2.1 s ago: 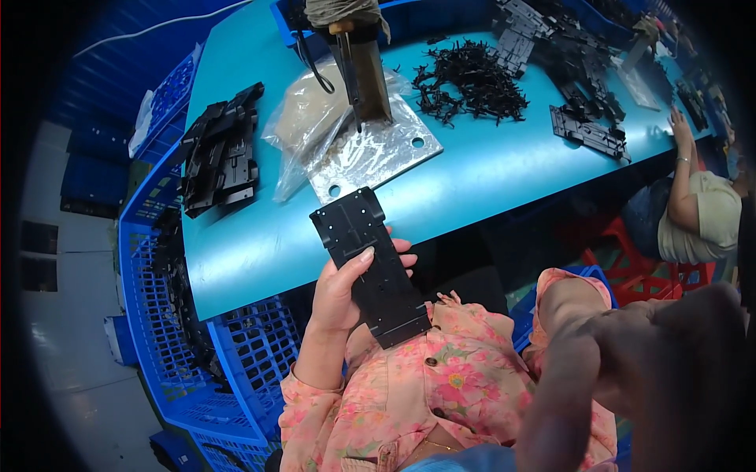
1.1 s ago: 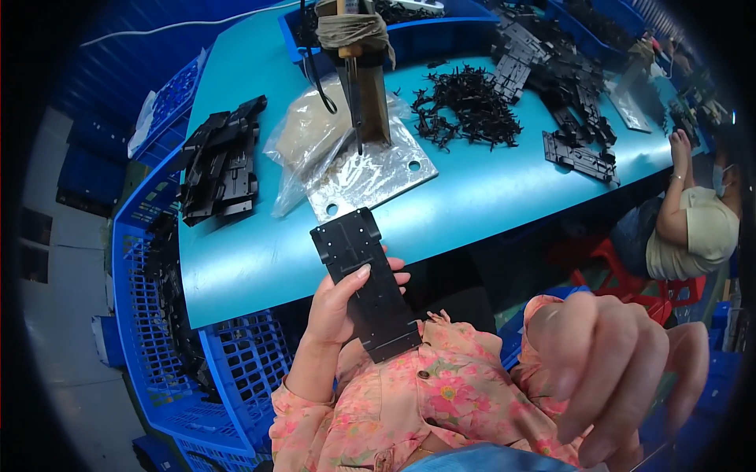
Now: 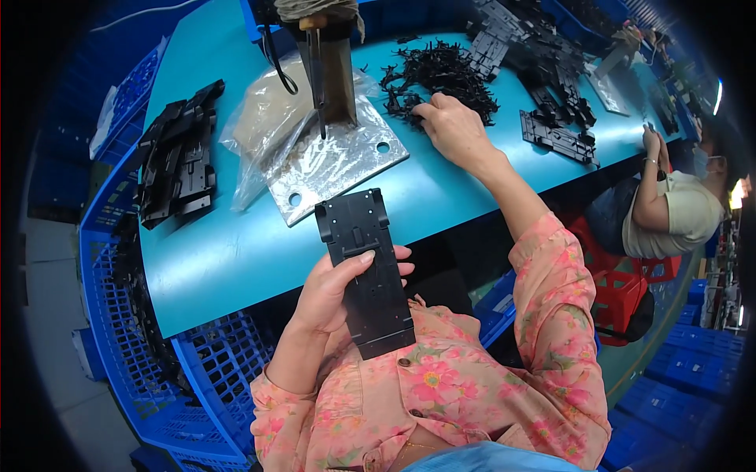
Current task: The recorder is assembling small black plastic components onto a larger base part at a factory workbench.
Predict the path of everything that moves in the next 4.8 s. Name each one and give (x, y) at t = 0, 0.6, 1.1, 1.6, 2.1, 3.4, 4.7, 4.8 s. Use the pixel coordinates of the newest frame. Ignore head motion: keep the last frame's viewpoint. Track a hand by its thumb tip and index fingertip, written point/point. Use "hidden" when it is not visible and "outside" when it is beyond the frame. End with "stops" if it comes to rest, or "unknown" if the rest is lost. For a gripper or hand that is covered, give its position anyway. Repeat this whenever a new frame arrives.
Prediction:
black plastic chassis plate: (366, 273) (376, 270) (382, 275) (386, 281) (388, 280) (370, 291) (363, 307) (363, 309)
small black plastic clip: (419, 117) (438, 119) (375, 222) (378, 226) (384, 226) hidden (371, 255) (371, 256)
left hand: (372, 254)/(387, 238) (378, 248)/(393, 234) (393, 257)/(399, 234) (396, 261)/(388, 227) (395, 257)/(385, 222) (365, 245)/(375, 229) (352, 254)/(378, 249) (354, 257)/(379, 251)
right hand: (428, 120)/(419, 108) (439, 121)/(430, 115) (397, 227)/(385, 213) (401, 228)/(387, 215) (404, 230)/(393, 217) (396, 243)/(378, 230) (390, 262)/(387, 250) (390, 263)/(388, 253)

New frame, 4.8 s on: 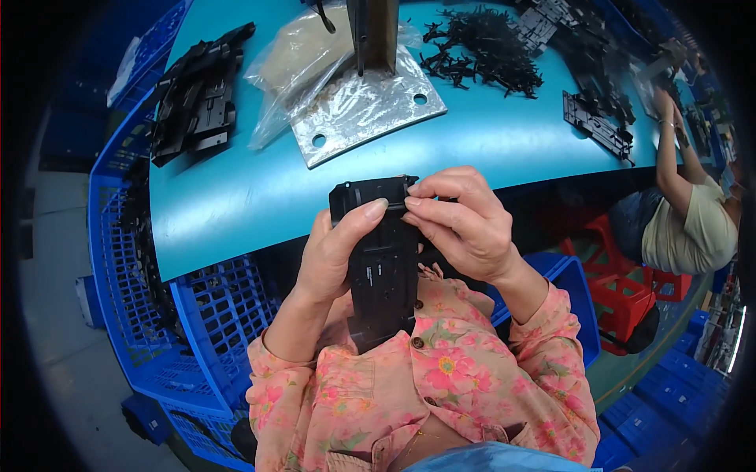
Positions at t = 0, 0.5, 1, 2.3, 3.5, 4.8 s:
black plastic chassis plate: (380, 262) (385, 262) (374, 247) (403, 212) (391, 177) (382, 166)
left hand: (379, 203)/(406, 202) (386, 210)/(406, 195) (382, 200)/(389, 179) (367, 164)/(356, 138) (345, 113)/(357, 114) (343, 90)/(357, 94)
right hand: (416, 216)/(418, 203) (423, 218)/(425, 208) (414, 201)/(410, 190) (428, 155)/(396, 148) (418, 107)/(413, 120) (429, 95)/(412, 101)

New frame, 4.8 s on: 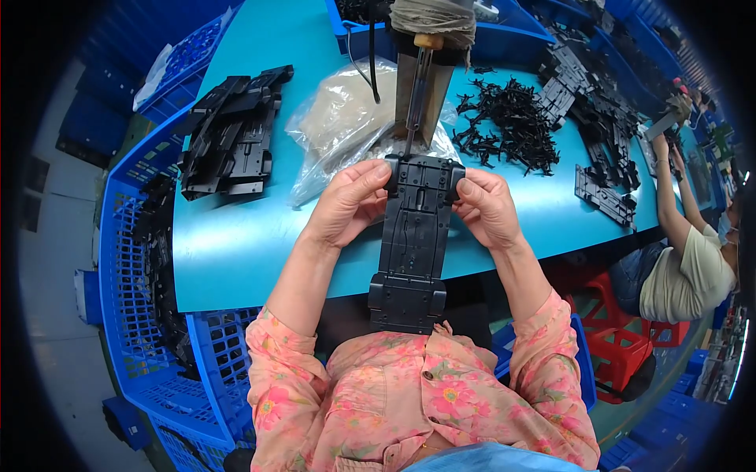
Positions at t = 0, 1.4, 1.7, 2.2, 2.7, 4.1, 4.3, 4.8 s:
black plastic chassis plate: (415, 242) (413, 241) (413, 240) (412, 240) (413, 240) (398, 239) (382, 241) (374, 234)
left hand: (385, 165)/(396, 167) (386, 166)/(399, 168) (386, 165)/(397, 168) (382, 168)/(396, 170) (386, 167)/(400, 169) (372, 166)/(389, 169) (361, 163)/(380, 169) (347, 149)/(367, 163)
right hand: (464, 181)/(446, 181) (462, 185)/(444, 180) (462, 186)/(443, 181) (463, 191)/(444, 182) (464, 186)/(446, 184) (445, 180)/(432, 185) (437, 181)/(422, 183) (435, 171)/(418, 178)

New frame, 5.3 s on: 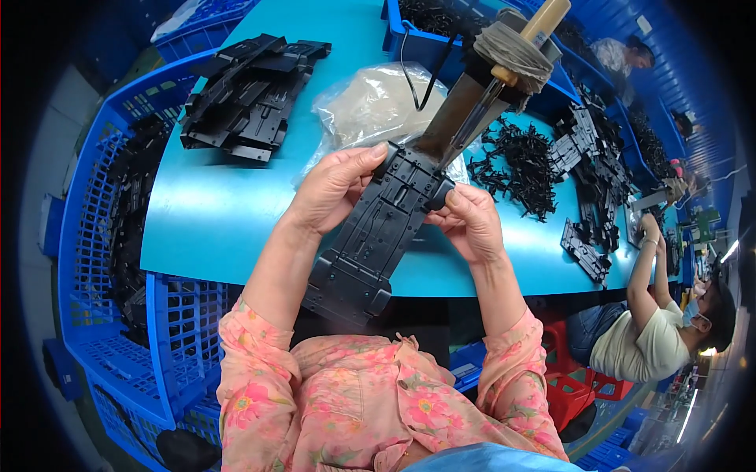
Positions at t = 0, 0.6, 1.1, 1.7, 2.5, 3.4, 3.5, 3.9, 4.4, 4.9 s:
black plastic chassis plate: (377, 235) (375, 234) (376, 233) (376, 234) (375, 233) (387, 237) (401, 239) (428, 234) stops
left hand: (378, 145)/(396, 161) (377, 144)/(395, 161) (377, 146)/(397, 160) (378, 145)/(397, 159) (378, 144)/(396, 161) (383, 154)/(395, 166) (392, 157)/(401, 168) (414, 153)/(419, 162) (426, 145)/(427, 161) (428, 146)/(430, 161)
right hand: (453, 187)/(441, 202) (453, 192)/(441, 201) (453, 192)/(437, 199) (453, 193)/(434, 198) (453, 194)/(435, 197) (455, 188)/(441, 191) (461, 184)/(451, 191) (486, 173)/(472, 180) (495, 181)/(471, 179) (500, 183)/(477, 183)

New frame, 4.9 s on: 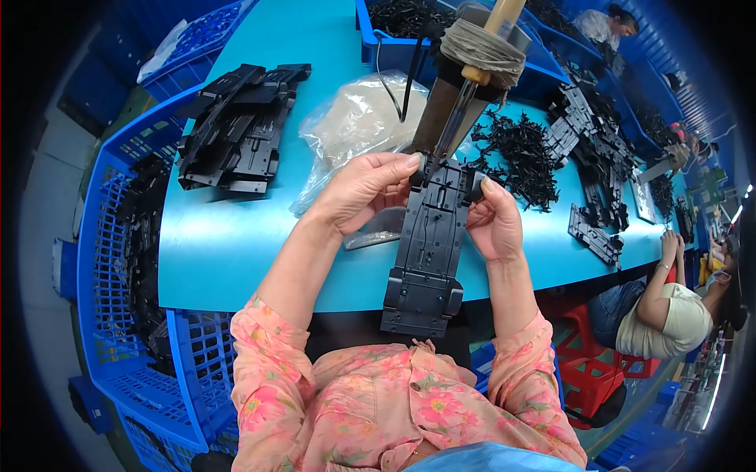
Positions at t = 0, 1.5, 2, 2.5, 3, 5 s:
black plastic chassis plate: (432, 242) (432, 242) (433, 241) (432, 242) (433, 242) (389, 231)
left hand: (415, 157)/(420, 171) (418, 156)/(424, 169) (419, 158)/(424, 170) (418, 158)/(425, 168) (419, 156)/(424, 170) (376, 139)/(375, 155)
right hand: (494, 182)/(471, 186) (491, 180)/(472, 184) (492, 181)/(476, 187) (494, 185)/(481, 191) (495, 183)/(474, 181) (456, 171)/(436, 175)

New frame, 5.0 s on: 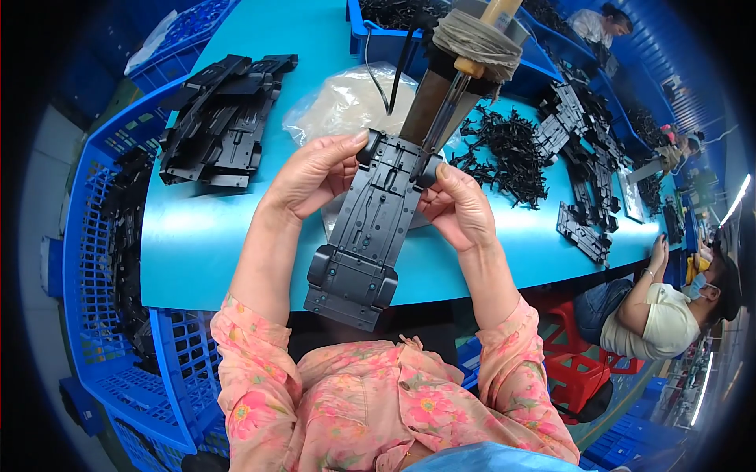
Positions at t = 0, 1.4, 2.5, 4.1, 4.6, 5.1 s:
black plastic chassis plate: (373, 227) (373, 226) (411, 304) hidden hidden hidden
black plastic chassis plate: (222, 98) (222, 98) (222, 98) (227, 88) (221, 95) (360, 248)
left hand: (362, 131)/(360, 148) (362, 135)/(370, 145) (333, 150)/(346, 160) (217, 111)/(201, 96) (217, 154)/(196, 108) (327, 295)/(347, 259)
right hand: (444, 166)/(423, 169) (443, 164)/(425, 169) (457, 244)/(452, 249) (544, 223)/(538, 213) (545, 228)/(539, 219) (443, 240)/(422, 222)

